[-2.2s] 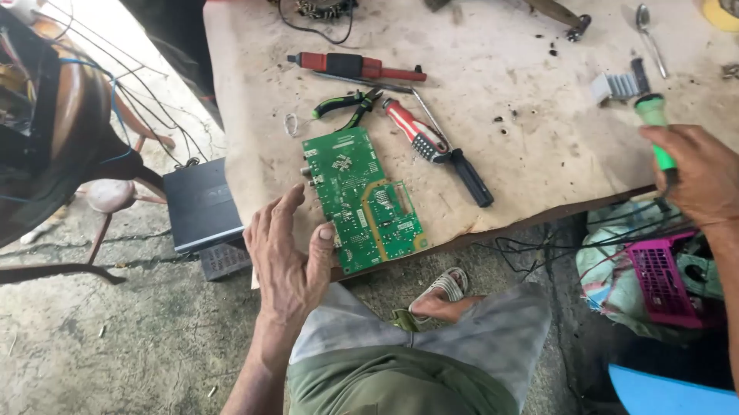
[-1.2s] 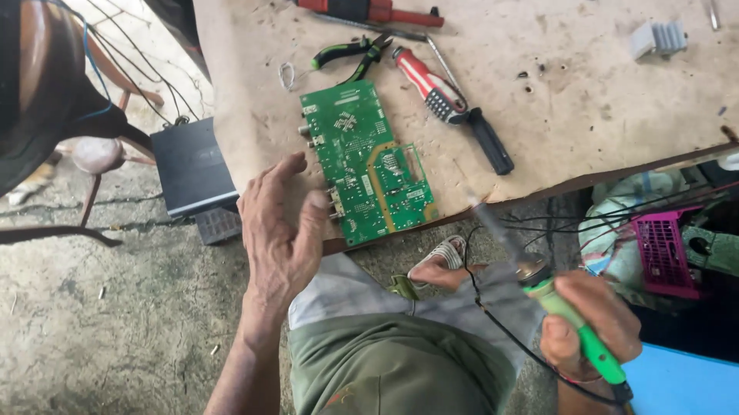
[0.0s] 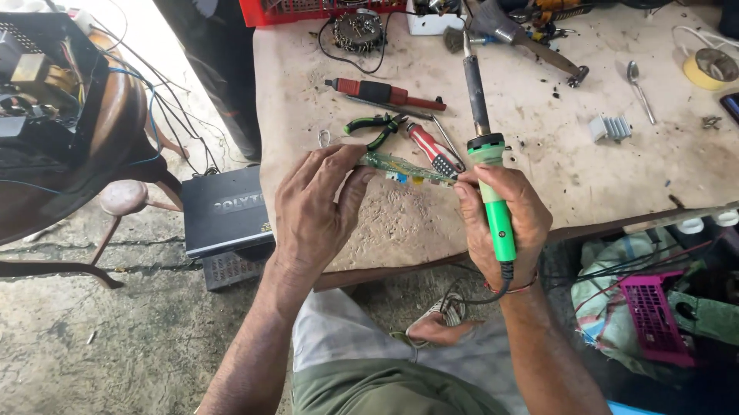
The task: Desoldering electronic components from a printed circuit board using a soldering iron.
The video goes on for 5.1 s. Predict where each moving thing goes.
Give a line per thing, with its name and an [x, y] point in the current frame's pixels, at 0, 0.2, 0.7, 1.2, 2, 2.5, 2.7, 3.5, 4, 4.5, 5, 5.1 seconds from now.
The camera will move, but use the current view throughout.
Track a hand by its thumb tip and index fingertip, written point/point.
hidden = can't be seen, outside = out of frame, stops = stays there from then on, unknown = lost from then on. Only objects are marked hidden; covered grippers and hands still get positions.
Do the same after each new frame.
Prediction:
green printed circuit board: [398, 168] [394, 167] [392, 170] [384, 173] [374, 208] stops
green-handled soldering iron: [486, 153] [490, 154] [477, 156] [465, 174] [507, 308] [489, 310] [490, 307] [483, 308] [475, 314] [471, 312] stops
left hand: [371, 166]/[368, 144] [405, 192]/[367, 139] [407, 196]/[364, 139] [405, 202]/[379, 194] [394, 250]/[377, 240] [389, 266]/[376, 252] [397, 266]/[380, 247] [396, 268]/[378, 256] [398, 270]/[379, 255] [401, 277]/[382, 251] [335, 117]/[345, 111] [336, 129]/[329, 108]
right hand: [460, 185]/[477, 167] [463, 183]/[479, 167] [452, 187]/[465, 175] [447, 201]/[456, 189] [533, 338]/[528, 309] [514, 340]/[506, 308] [514, 335]/[507, 305] [501, 336]/[495, 308] [486, 348]/[487, 315] [483, 344]/[481, 314] stops

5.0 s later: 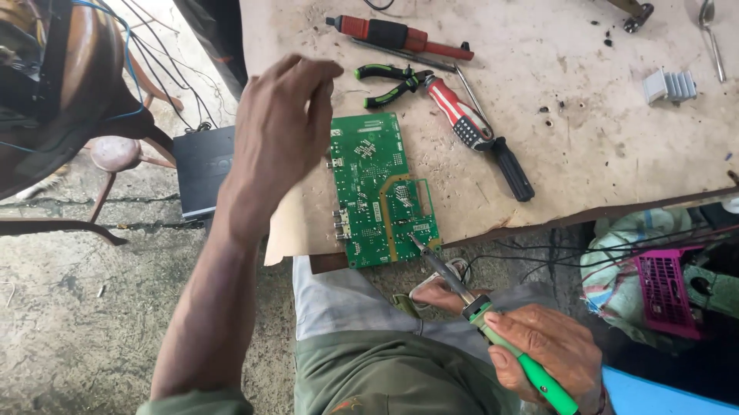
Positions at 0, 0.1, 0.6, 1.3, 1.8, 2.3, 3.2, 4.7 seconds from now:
left hand: [326, 79]/[339, 70] [330, 92]/[322, 65] [317, 95]/[308, 94] [301, 106]/[303, 89] [335, 243]/[341, 229] [377, 254]/[380, 233] [388, 252]/[388, 235] [387, 250]/[385, 237]
right hand: [492, 347]/[493, 318] [495, 349]/[494, 318] [490, 345]/[494, 320] [490, 352]/[494, 325] [489, 351]/[490, 323] [491, 356]/[496, 327] [492, 353]/[500, 328] [488, 362]/[500, 334]

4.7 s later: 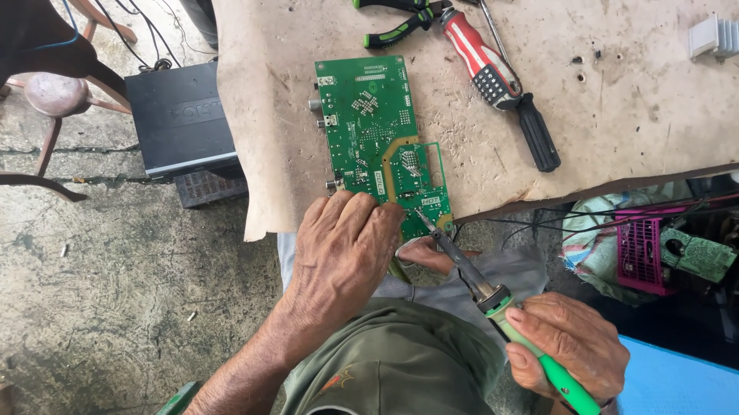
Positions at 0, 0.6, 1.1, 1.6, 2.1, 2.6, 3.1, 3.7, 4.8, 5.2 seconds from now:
green-handled soldering iron: [498, 304] [498, 304] [493, 308] [493, 308] [489, 307] [489, 307] [492, 305] [490, 307] [487, 310] [483, 309]
right hand: [503, 346]/[517, 316] [502, 346]/[516, 316] [495, 344]/[497, 323] [494, 342]/[496, 323] [492, 345]/[494, 325] [491, 344]/[494, 323] [493, 341]/[497, 322] [492, 338]/[494, 322] [490, 347]/[492, 326] [487, 345]/[489, 326]

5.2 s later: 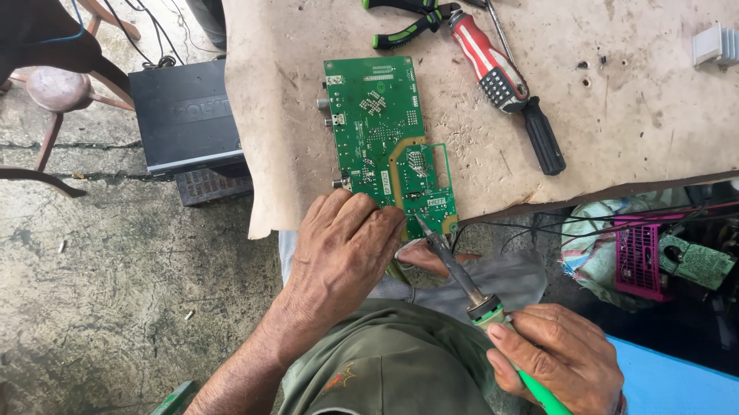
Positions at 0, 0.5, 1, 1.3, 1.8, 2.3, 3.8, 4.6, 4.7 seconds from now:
right hand: [489, 348]/[492, 329] [489, 349]/[490, 328] [487, 346]/[486, 330] [488, 342]/[485, 328] [488, 345]/[484, 331] [490, 344]/[485, 330] [505, 360]/[480, 333] [517, 360]/[478, 335] [518, 359]/[478, 334]

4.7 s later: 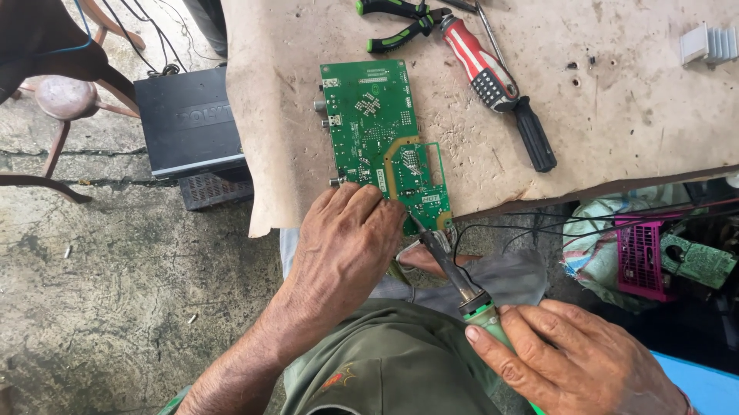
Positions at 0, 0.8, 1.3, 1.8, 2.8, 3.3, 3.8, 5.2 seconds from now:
green printed circuit board: [379, 150] [379, 150] [379, 150] [379, 150] [381, 161] [437, 134] [434, 121] [442, 190]
green-handled soldering iron: [478, 309] [481, 308] [495, 307] [542, 302] [479, 207] [670, 135] [653, 63] [592, 212]
left hand: [399, 225]/[397, 209] [388, 212]/[385, 202] [385, 202]/[369, 208] [359, 4]/[361, 5] [374, 248]/[367, 205] [397, 136]/[384, 117] [406, 120]/[374, 61] [471, 237]/[387, 131]
right hand: [519, 357]/[478, 331] [518, 358]/[480, 328] [525, 355]/[494, 329] [534, 342]/[552, 320] [466, 239]/[461, 216] [564, 199]/[636, 179] [545, 140]/[632, 125] [515, 242]/[575, 261]

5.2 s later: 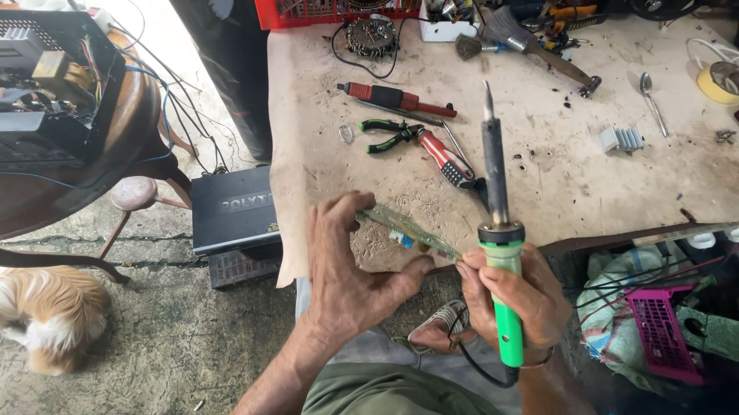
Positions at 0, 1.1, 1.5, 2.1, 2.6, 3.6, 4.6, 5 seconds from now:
green printed circuit board: [406, 232] [376, 252] [371, 243] [391, 195] [367, 223] [370, 231] stops
green-handled soldering iron: [501, 241] [451, 313] [516, 363] [538, 338] [529, 361] [481, 357] stops
left hand: [425, 259]/[366, 194] [386, 315]/[356, 269] [372, 296]/[344, 239] [408, 217]/[356, 163] [372, 271]/[348, 211] [365, 286]/[349, 231] stops
right hand: [463, 268]/[491, 271] [426, 332]/[443, 340] [544, 390]/[522, 363] [566, 351]/[522, 352] outside/[554, 368] [496, 404]/[492, 369] stops

